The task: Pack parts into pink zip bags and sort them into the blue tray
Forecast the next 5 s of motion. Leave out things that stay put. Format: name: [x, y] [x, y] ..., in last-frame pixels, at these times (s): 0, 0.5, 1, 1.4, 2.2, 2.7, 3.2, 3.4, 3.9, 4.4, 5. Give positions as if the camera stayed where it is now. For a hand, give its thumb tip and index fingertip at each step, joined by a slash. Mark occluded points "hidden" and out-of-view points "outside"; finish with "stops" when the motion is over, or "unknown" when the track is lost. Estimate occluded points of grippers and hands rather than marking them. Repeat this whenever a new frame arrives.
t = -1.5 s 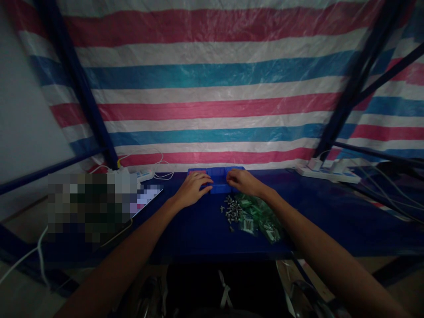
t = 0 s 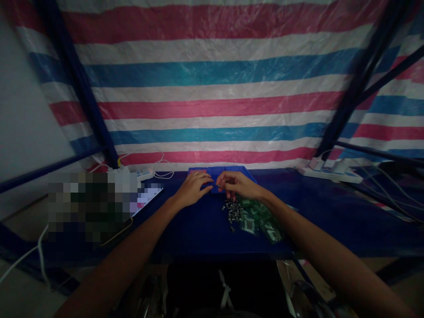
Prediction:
small metal screw: [217, 185] [222, 173] [224, 169] [222, 166] [226, 169] [223, 167] [224, 164] [224, 167] [224, 167] [224, 168] [224, 172]
right hand: [221, 187]/[218, 185] [226, 171]/[222, 172] [225, 170]/[223, 167] [226, 168]/[222, 167] [227, 171]/[223, 169] [225, 169]/[223, 166] [227, 168]/[225, 165] [225, 171]/[225, 167] [226, 168]/[224, 167] [224, 169]/[224, 168] [224, 174]/[223, 170]

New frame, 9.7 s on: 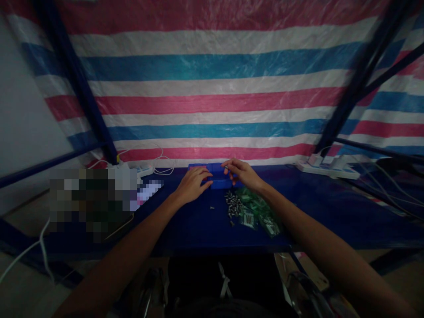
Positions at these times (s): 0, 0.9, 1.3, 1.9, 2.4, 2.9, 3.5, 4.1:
small metal screw: [224, 164] [227, 165] [226, 168] [227, 176] hidden hidden hidden hidden
right hand: [225, 166]/[223, 167] [228, 168]/[226, 165] [227, 169]/[226, 167] [229, 177]/[228, 180] [227, 177]/[227, 180] [227, 177]/[228, 180] [225, 177]/[225, 180] [221, 205]/[219, 201]

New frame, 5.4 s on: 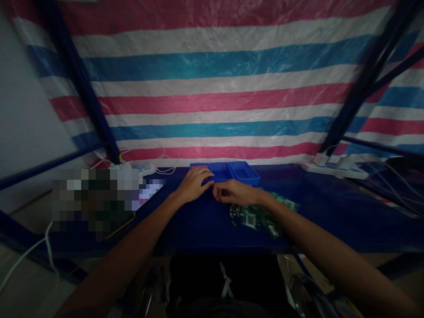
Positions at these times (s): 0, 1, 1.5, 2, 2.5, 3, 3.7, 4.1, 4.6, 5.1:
small metal screw: [215, 197] [225, 170] [225, 169] [222, 174] [223, 169] [226, 161] [227, 165] [228, 166] [226, 160] [225, 160]
right hand: [219, 201]/[217, 201] [224, 169]/[227, 179] [224, 168]/[226, 173] [222, 176]/[223, 174] [225, 166]/[222, 170] [229, 162]/[226, 162] [228, 167]/[227, 165] [228, 167]/[228, 165] [228, 163]/[225, 162] [230, 163]/[225, 161]

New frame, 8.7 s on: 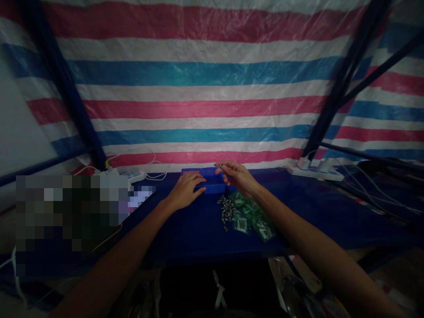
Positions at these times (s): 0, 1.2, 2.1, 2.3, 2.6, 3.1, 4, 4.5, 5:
small metal screw: [217, 165] [220, 169] [222, 179] [221, 180] [221, 180] hidden hidden hidden hidden
small metal screw: hidden hidden hidden hidden hidden hidden [222, 197] [216, 165] [220, 163]
right hand: [222, 166]/[216, 165] [219, 171]/[220, 172] [225, 182]/[222, 182] [223, 181]/[221, 181] [222, 181]/[222, 182] [220, 181]/[222, 184] [226, 198]/[224, 200] [222, 170]/[216, 168] [225, 165]/[218, 162]

